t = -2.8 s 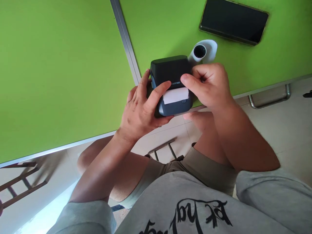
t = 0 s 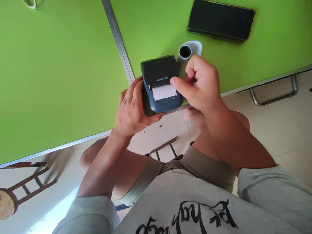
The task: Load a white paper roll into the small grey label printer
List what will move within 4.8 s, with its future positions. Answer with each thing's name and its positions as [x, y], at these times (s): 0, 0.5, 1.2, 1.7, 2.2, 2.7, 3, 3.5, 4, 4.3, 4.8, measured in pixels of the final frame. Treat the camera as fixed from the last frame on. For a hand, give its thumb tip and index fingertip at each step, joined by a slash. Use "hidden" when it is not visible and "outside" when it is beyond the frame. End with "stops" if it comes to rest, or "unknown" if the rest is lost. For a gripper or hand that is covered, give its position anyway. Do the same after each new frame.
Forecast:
white paper roll with wide black core: [185, 55] [185, 55] [185, 55] [185, 55] [185, 55] [185, 55] [188, 58] [183, 61] [173, 56] [163, 70] [158, 75]
white paper roll with narrow core: hidden [161, 78] [163, 81] [171, 69] [184, 53] [202, 30] [203, 26] stops
right hand: [171, 75]/[192, 80] [164, 57]/[155, 59] [164, 81]/[157, 70] unknown

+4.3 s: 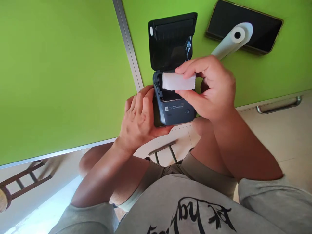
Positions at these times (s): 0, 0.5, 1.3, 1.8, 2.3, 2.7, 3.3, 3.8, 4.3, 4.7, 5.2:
small grey label printer: [175, 96] [175, 97] [174, 93] [175, 95] [175, 96] [175, 94] [174, 93] [175, 96] [174, 94] [173, 93] [175, 88]
white paper roll with wide black core: [178, 81] [172, 86] [176, 94] hidden hidden hidden hidden hidden [174, 88] [172, 87] [182, 85]
left hand: [176, 125]/[159, 89] [177, 126]/[160, 89] [170, 124]/[174, 104] [171, 124]/[169, 96] [173, 124]/[166, 90] [177, 123]/[158, 81] [177, 124]/[157, 83] [176, 123]/[158, 85] [176, 121]/[154, 83] [175, 121]/[156, 86] [175, 121]/[156, 88]
right hand: [175, 90]/[180, 81] [176, 82]/[178, 85] [189, 73]/[198, 36] [183, 81]/[184, 61] [179, 92]/[174, 73] [183, 82]/[178, 60] [187, 68]/[182, 63] [178, 92]/[179, 60] [191, 60]/[202, 70] [179, 84]/[168, 79] [188, 91]/[179, 68]

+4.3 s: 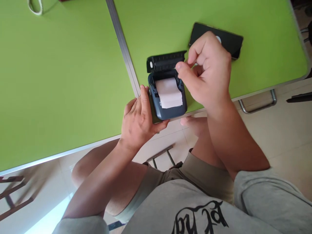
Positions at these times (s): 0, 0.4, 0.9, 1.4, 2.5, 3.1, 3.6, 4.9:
white paper roll with wide black core: [167, 89] [165, 88] [172, 83] [200, 79] [192, 64] stops
white paper roll with narrow core: [218, 40] [218, 40] [218, 40] [218, 40] [218, 40] [237, 31] [170, 74] [169, 93]
left hand: [171, 119]/[149, 85] [170, 118]/[151, 88] [170, 119]/[151, 90] [171, 118]/[150, 89] [171, 118]/[150, 88] [171, 119]/[153, 86] [172, 119]/[151, 88] [165, 118]/[166, 102]
right hand: [178, 63]/[187, 71] [171, 85]/[162, 82] [178, 89]/[169, 70] [186, 83]/[195, 82] [206, 59]/[217, 25] [222, 46]/[237, 29] [172, 78]/[168, 79] [173, 65]/[180, 25]

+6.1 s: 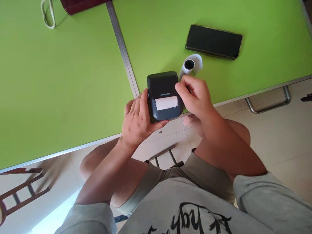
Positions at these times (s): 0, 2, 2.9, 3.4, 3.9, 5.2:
white paper roll with wide black core: [188, 67] [188, 67] [188, 67] [188, 65] [189, 75] [164, 93]
white paper roll with narrow core: hidden [165, 87] [213, 55] stops
left hand: [171, 122]/[146, 91] [171, 124]/[149, 91] [170, 121]/[149, 90] [171, 123]/[148, 91] [170, 121]/[147, 91] [168, 120]/[161, 99]
right hand: [174, 86]/[186, 95] [172, 90]/[164, 81] [205, 67]/[212, 50] [186, 74]/[182, 57] [183, 83]/[181, 67] [174, 79]/[174, 80]

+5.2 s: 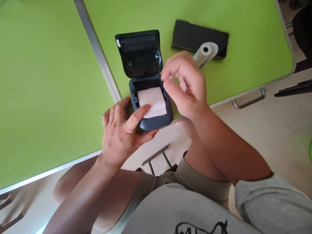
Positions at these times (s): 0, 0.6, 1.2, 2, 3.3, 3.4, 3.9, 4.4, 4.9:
small grey label printer: [150, 98] [151, 103] [151, 104] [152, 104] [153, 100] stops
white paper roll with wide black core: [151, 99] hidden hidden hidden [154, 96] [154, 96] [157, 69] [191, 62] [183, 65]
left hand: [158, 130]/[148, 105] [157, 130]/[147, 103] [159, 129]/[130, 96] [159, 133]/[135, 97] stops
right hand: [161, 85]/[161, 85] [154, 84]/[151, 68] [157, 85]/[152, 77] [161, 79]/[154, 77] [157, 90]/[150, 87] [157, 91]/[151, 89] [164, 77]/[151, 56] [196, 58]/[187, 59] [168, 70]/[174, 70]

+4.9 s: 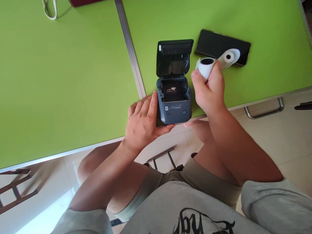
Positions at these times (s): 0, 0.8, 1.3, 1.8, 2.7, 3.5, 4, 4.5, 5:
white paper roll with wide black core: [206, 68] [199, 65] stops
white paper roll with narrow core: [227, 59] [227, 59] [237, 52] [177, 81] [174, 97] hidden hidden hidden hidden
left hand: [176, 124]/[156, 92] [178, 128]/[157, 91] [176, 124]/[154, 91] [177, 126]/[156, 93] [174, 124]/[171, 104] [175, 124]/[164, 96] [174, 123]/[158, 91] stops
right hand: [191, 72]/[196, 72] [217, 68]/[236, 34] [215, 68]/[238, 42] [178, 86]/[174, 85] [185, 75]/[193, 47] [178, 92]/[198, 94] [183, 85]/[192, 92] [184, 84]/[190, 90] [176, 98]/[182, 75]

